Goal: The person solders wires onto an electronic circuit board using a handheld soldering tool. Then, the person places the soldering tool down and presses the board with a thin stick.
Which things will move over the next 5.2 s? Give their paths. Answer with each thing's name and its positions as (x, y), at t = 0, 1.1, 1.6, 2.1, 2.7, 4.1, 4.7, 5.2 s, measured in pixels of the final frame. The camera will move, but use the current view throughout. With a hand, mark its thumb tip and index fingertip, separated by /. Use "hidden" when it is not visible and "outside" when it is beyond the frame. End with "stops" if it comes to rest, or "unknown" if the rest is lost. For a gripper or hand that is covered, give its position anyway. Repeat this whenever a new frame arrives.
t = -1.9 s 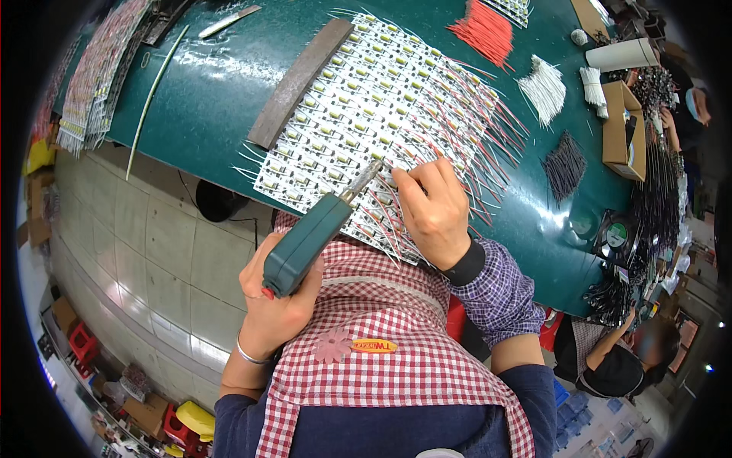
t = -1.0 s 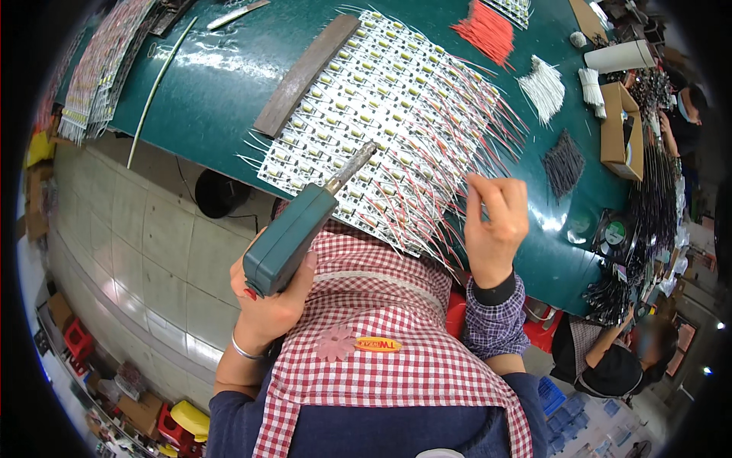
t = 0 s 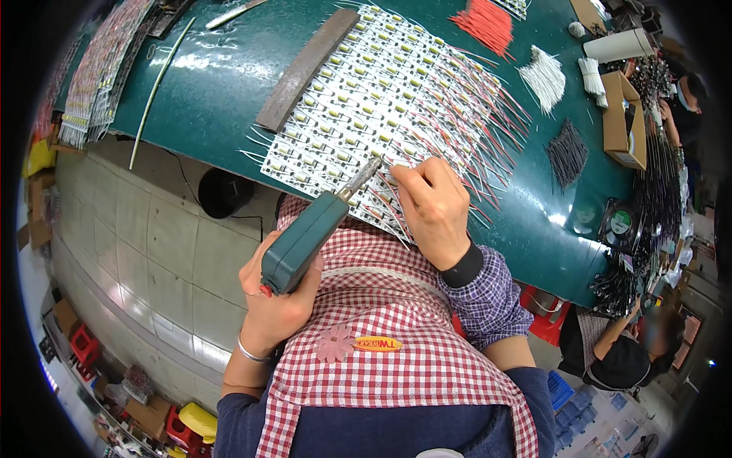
green soldering gun: (312, 231) (301, 240) (304, 244) (290, 245) (274, 202) (284, 183) (285, 182) (269, 190)
left hand: (315, 262)/(310, 252) (308, 271)/(301, 254) (308, 275)/(303, 263) (301, 272)/(290, 256) (278, 230)/(261, 205) (295, 223)/(270, 198) (298, 216)/(281, 202) (292, 226)/(272, 203)
right hand: (402, 182)/(396, 172) (402, 188)/(396, 179) (394, 192)/(391, 184) (399, 194)/(393, 184) (493, 183)/(494, 176) (553, 162)/(553, 156) (558, 161)/(560, 158) (554, 177)/(552, 177)

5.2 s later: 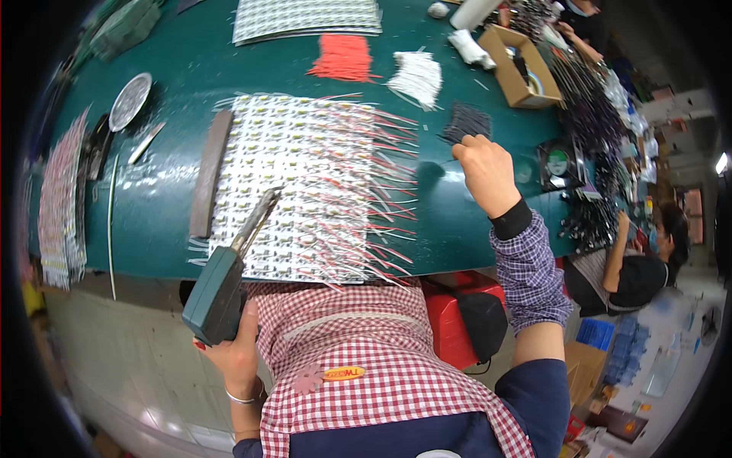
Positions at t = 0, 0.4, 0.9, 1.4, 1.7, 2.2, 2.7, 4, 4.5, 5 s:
green soldering gun: (220, 281) (214, 300) (218, 311) (240, 335) (251, 337) (263, 335) (259, 338) (253, 347) (259, 347) (259, 344)
short black wire: (453, 159) (436, 163) (443, 176) (301, 255) (302, 256) (303, 255) (303, 254) hidden hidden hidden
left hand: (247, 303)/(226, 289) (250, 327)/(221, 297) (258, 334)/(233, 308) (269, 350)/(256, 340) (275, 355)/(262, 348) (277, 351)/(268, 344) (277, 355)/(267, 347) (277, 361)/(265, 351) (278, 363)/(268, 353) (279, 360)/(271, 353)
right hand: (464, 161)/(462, 162) (454, 166)/(447, 165) (456, 174)/(452, 175) (321, 263)/(310, 258) (321, 265)/(309, 259) (324, 268)/(309, 259) (324, 267)/(311, 258) (320, 273)/(310, 267) stops

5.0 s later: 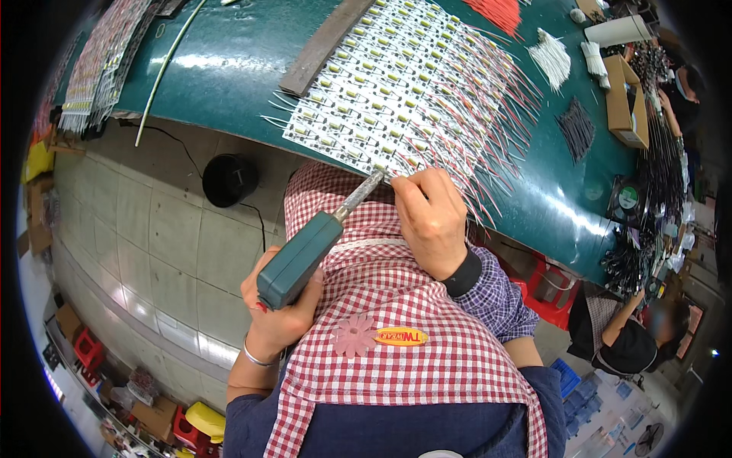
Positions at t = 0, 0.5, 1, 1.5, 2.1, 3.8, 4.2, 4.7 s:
green soldering gun: (309, 248) (246, 201) (223, 39) (240, 23) (247, 34) stops
thin pale stick: (162, 66) (162, 66) (162, 66) (162, 66) (167, 57) (328, 177) (337, 165) (379, 76)
left hand: (314, 275)/(310, 264) (279, 229)/(261, 208) (214, 66)/(225, 74) (232, 49)/(218, 80) (177, 81)/(165, 74) (295, 275)/(292, 269) (302, 258)/(301, 248) (336, 168)/(336, 156)
right hand: (406, 195)/(399, 182) (405, 192)/(397, 182) (540, 151)/(545, 149) (576, 129)/(578, 122) (588, 122)/(589, 117) (428, 128)/(435, 80) stops

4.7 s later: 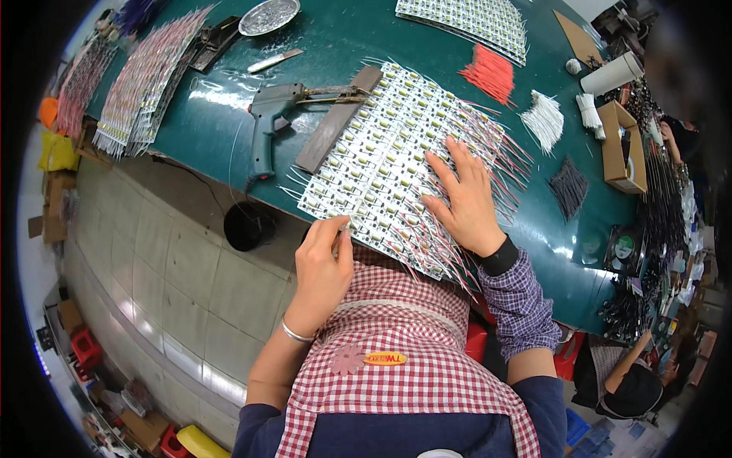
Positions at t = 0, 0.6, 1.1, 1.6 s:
thin pale stick: (381, 156) (371, 173) (385, 157) (392, 156)
left hand: (345, 231)/(345, 221) (331, 263)/(324, 253) (347, 232)/(342, 222) (351, 233)/(348, 219)
right hand: (424, 198)/(430, 155) (422, 204)/(428, 158) (446, 189)/(458, 134) (433, 102)/(423, 89)

